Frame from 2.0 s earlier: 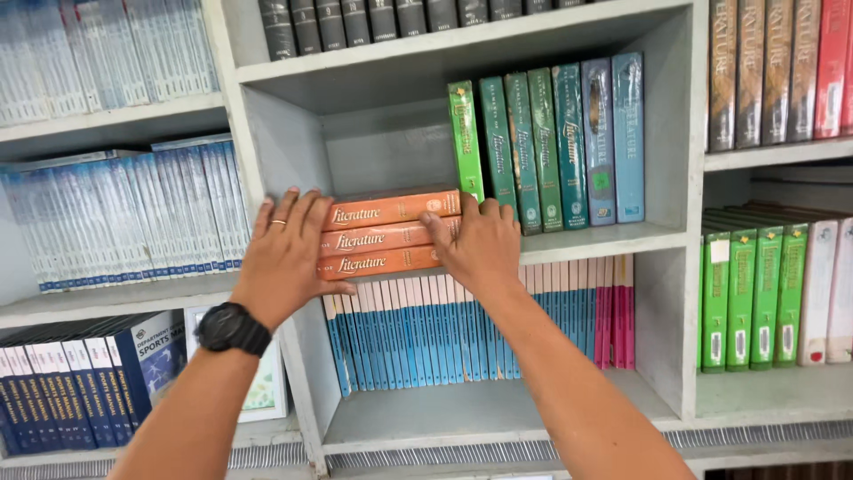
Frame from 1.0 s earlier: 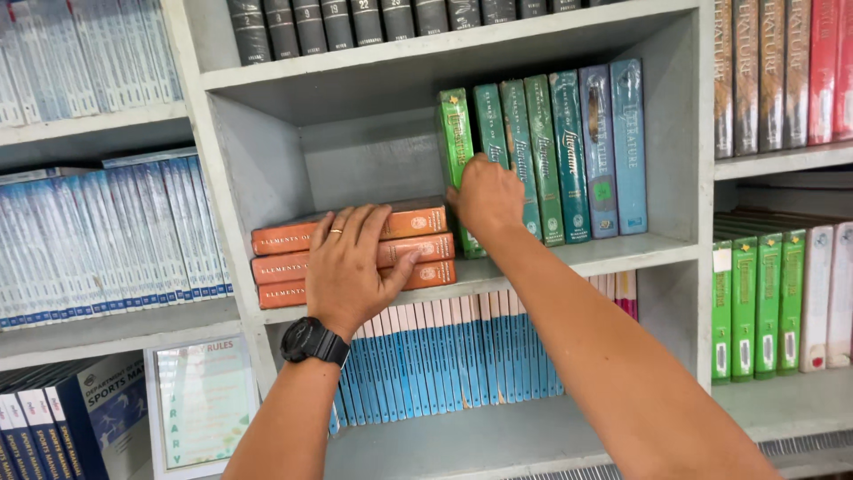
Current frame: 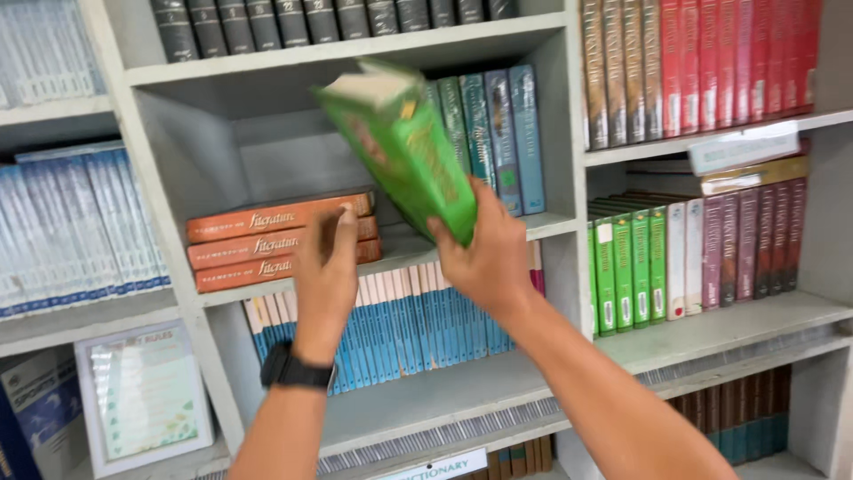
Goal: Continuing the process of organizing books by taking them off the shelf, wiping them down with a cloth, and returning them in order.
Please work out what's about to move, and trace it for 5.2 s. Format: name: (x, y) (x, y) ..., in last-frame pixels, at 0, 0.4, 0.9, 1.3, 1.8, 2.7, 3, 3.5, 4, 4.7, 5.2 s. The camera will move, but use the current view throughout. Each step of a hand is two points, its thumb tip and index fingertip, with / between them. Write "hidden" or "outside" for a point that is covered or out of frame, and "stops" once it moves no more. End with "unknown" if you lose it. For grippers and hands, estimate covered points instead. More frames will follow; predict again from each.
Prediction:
bright green Literature textbook: (404, 153) (524, 329) (766, 359) (747, 301) (694, 224) (653, 205) (630, 204) (625, 205) (641, 206) (626, 204) (625, 205)
left hand: (344, 218)/(347, 215) (413, 347)/(478, 289) (633, 373)/(673, 324) (662, 309)/(680, 279) (583, 261)/(616, 231) (680, 267)/(667, 228) (640, 269)/(604, 214) (631, 250)/(608, 201) (637, 213)/(621, 190) (631, 241)/(605, 197) (633, 240)/(607, 195)
right hand: (435, 224)/(456, 187) (601, 357)/(570, 328) outside/(851, 350) (831, 311)/(793, 288) (758, 216)/(745, 216) (678, 196)/(686, 197) (659, 194)/(677, 171) (637, 219)/(645, 187) (645, 220)/(648, 182) (635, 218)/(633, 191) (642, 209)/(637, 189)

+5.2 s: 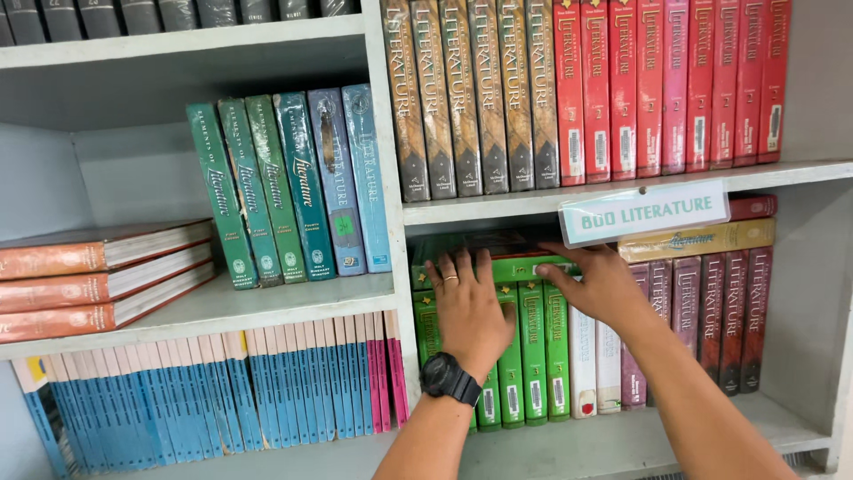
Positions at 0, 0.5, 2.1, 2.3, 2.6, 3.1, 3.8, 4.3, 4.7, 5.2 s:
left hand: (515, 310)/(485, 249) (533, 291)/(475, 253) unknown
right hand: (533, 270)/(532, 243) (529, 254)/(529, 241) outside/(460, 471) outside/(317, 449) (235, 377)/(241, 311) (253, 364)/(251, 309) (245, 359)/(249, 307) (254, 359)/(256, 308) (263, 359)/(269, 307) (267, 357)/(274, 305)

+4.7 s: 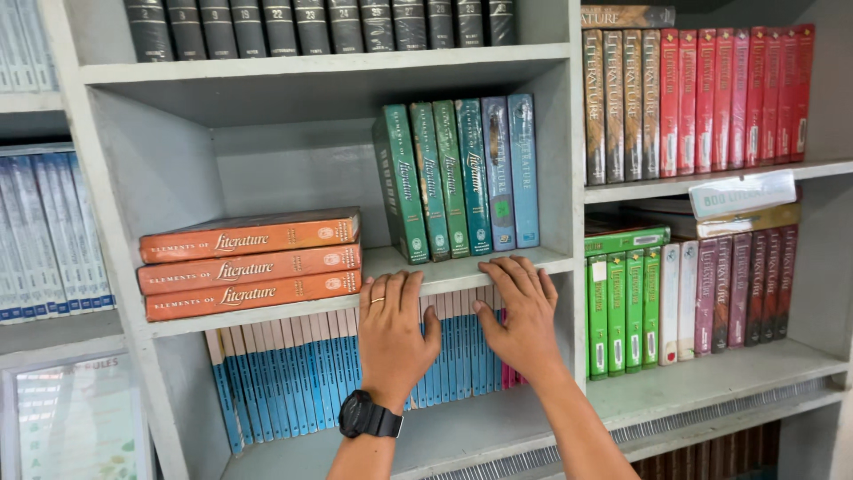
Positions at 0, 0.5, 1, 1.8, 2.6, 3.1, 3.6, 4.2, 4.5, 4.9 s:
left hand: (431, 313)/(424, 277) (434, 313)/(426, 275) (436, 310)/(427, 272) (439, 307)/(432, 273) (435, 309)/(428, 273) (435, 310)/(428, 275) (439, 305)/(427, 272) (454, 264)/(415, 279) (463, 222)/(400, 205) (465, 251)/(393, 187)

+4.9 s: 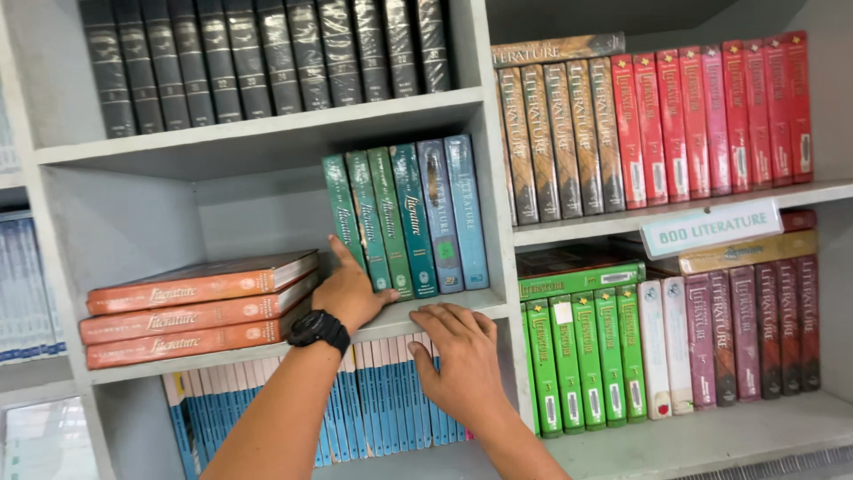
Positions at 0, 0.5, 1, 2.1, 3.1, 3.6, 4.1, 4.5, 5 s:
left hand: (405, 297)/(332, 235) (403, 297)/(329, 235) (395, 285)/(333, 225) (397, 278)/(328, 240) (396, 296)/(330, 247) (393, 298)/(332, 246) (393, 297)/(336, 242) (390, 294)/(332, 238) (389, 290)/(332, 237)
right hand: (414, 350)/(411, 319) (412, 353)/(410, 323) (411, 341)/(410, 324) (414, 287)/(427, 262) (418, 299)/(414, 293) (418, 300)/(414, 295) (419, 292)/(416, 284) (411, 272)/(423, 248) (396, 262)/(425, 224)

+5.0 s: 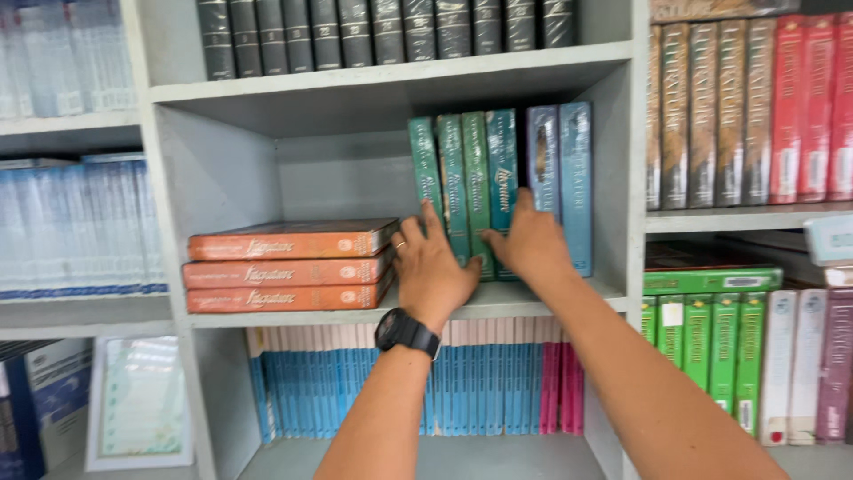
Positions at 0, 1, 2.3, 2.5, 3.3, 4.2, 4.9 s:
dark teal Elements of Literature textbook: (504, 191) (511, 189) (550, 189) (617, 176) (842, 448) (807, 345) (719, 267)
three green Elements of Literature textbooks: (452, 199) (455, 198) (467, 198) (470, 192) (455, 200) stops
left hand: (484, 268)/(427, 205) (493, 268)/(438, 206) (507, 272)/(455, 206) (505, 268)/(452, 205) outside (738, 397)/(742, 370) (744, 387)/(718, 361)
right hand: (489, 238)/(523, 201) (500, 223)/(531, 181) (545, 242)/(598, 207) (603, 277)/(669, 234) outside outside/(841, 362) (758, 290)/(766, 232)

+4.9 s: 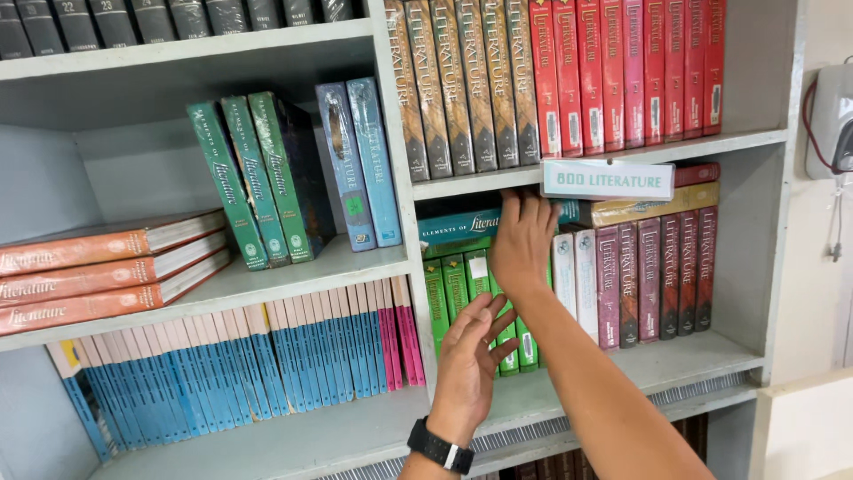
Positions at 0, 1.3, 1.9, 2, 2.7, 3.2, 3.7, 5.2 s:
left hand: (489, 319)/(491, 300) outside/(409, 456) (259, 334)/(236, 284) (259, 328)/(236, 286) (266, 316)/(252, 285) (262, 319)/(248, 286) (242, 324)/(227, 289) (32, 292)/outside
right hand: (510, 237)/(506, 186) (409, 361)/(403, 345) (268, 307)/(277, 268) (272, 305)/(279, 271) (277, 297)/(287, 271) (275, 302)/(284, 273) (272, 306)/(276, 279) (85, 333)/(147, 207)

